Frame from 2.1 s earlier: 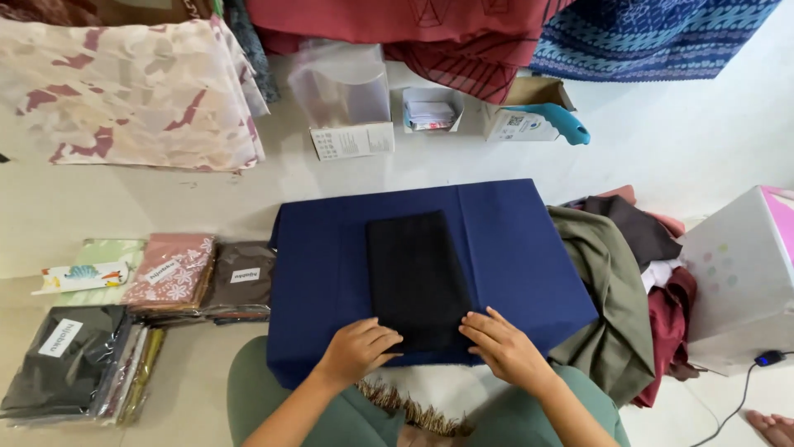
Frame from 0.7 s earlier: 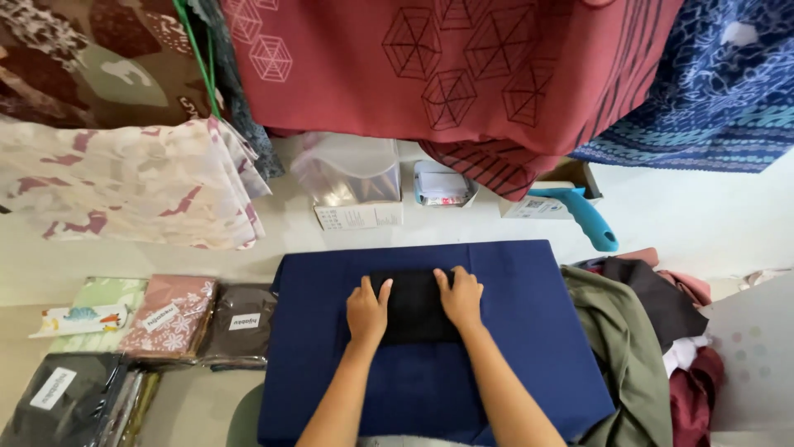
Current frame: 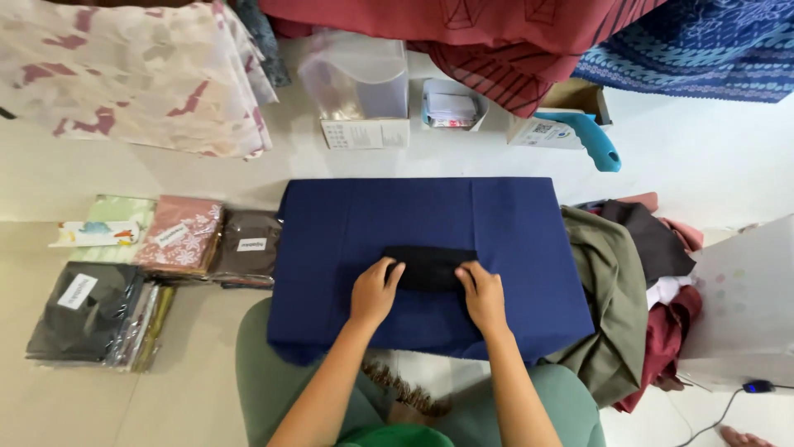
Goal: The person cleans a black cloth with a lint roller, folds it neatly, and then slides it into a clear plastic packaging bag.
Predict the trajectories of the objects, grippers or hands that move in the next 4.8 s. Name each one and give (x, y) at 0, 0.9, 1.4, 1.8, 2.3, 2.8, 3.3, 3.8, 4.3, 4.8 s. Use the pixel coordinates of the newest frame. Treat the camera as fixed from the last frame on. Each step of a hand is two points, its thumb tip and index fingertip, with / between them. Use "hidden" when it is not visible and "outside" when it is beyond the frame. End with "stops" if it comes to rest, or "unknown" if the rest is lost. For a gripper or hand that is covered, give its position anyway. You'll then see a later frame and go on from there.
black cloth: (429, 268) (419, 261) (438, 265) (516, 270) (512, 270) (512, 266) (516, 273) (492, 297) (486, 298) (457, 290)
clear plastic packaging bag: hidden hidden hidden hidden hidden (415, 256) (393, 271) (390, 269) (401, 266) (396, 242)
left hand: (404, 265)/(396, 264) (406, 245)/(394, 243) (419, 235)/(417, 226) (409, 116)/(399, 72) (387, 52)/(380, 51) (401, 287)/(399, 295) (398, 312)/(383, 300) (438, 274)/(432, 276) (445, 265)/(445, 265) (434, 265)/(435, 253)
right hand: (457, 269)/(457, 271) (437, 246)/(415, 224) (439, 265)/(426, 238) (527, 263)/(524, 240) (523, 263)/(521, 241) (523, 262)/(519, 242) (527, 268)/(517, 248) (504, 297)/(484, 285) (482, 291)/(465, 282) (450, 275)/(450, 253)

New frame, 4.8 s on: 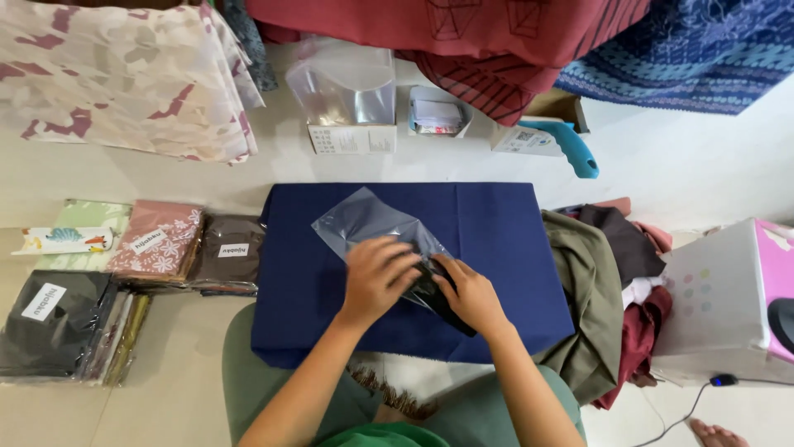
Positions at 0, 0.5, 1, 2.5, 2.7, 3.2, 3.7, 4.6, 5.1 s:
black cloth: (440, 293) (417, 267) (429, 278) (401, 260) (411, 264) (394, 260) (363, 247) (357, 246) (370, 255)
clear plastic packaging bag: (381, 246) (375, 245) (377, 255) (376, 248) (372, 251) (381, 254) (372, 252) (375, 253) (391, 262)
left hand: (418, 269)/(420, 257) (387, 263)/(387, 272) (352, 276)/(351, 280) (437, 286)/(436, 249) (430, 295)/(433, 247) (403, 323)/(432, 259) (411, 320)/(430, 259) (403, 299)/(411, 247) (374, 263)/(369, 224)
right hand: (434, 279)/(434, 256) (425, 270)/(430, 242) (426, 317)/(439, 268) (411, 308)/(412, 283) (424, 316)/(425, 295) (422, 311)/(409, 289) (395, 296)/(393, 281) (396, 295)/(384, 279) (441, 306)/(432, 291)

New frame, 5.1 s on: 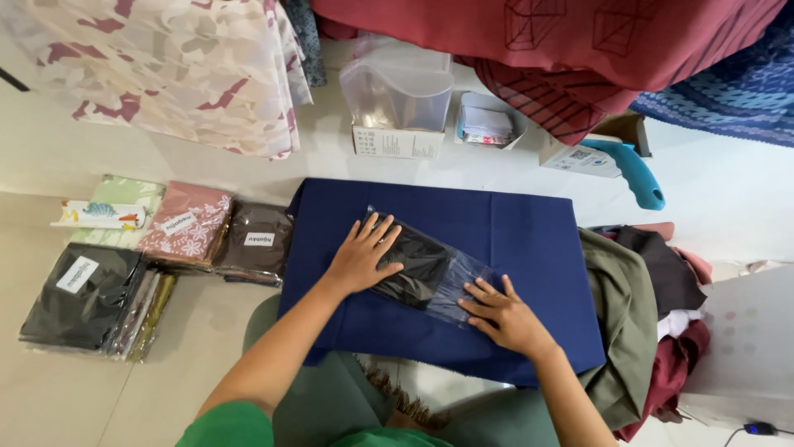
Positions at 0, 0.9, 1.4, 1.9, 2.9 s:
black cloth: (398, 261) (405, 268) (395, 276) (419, 252) (416, 269)
clear plastic packaging bag: (419, 269) (420, 271) (414, 275) (439, 246) (434, 271)
left hand: (402, 269)/(400, 229) (416, 267)/(407, 233) (431, 252)/(413, 226) (450, 203)/(444, 202) (489, 338)/(493, 321)
right hand: (468, 321)/(459, 304) (419, 276)/(456, 248) (490, 296)/(501, 283) (465, 281)/(508, 250) (504, 247)/(496, 235)

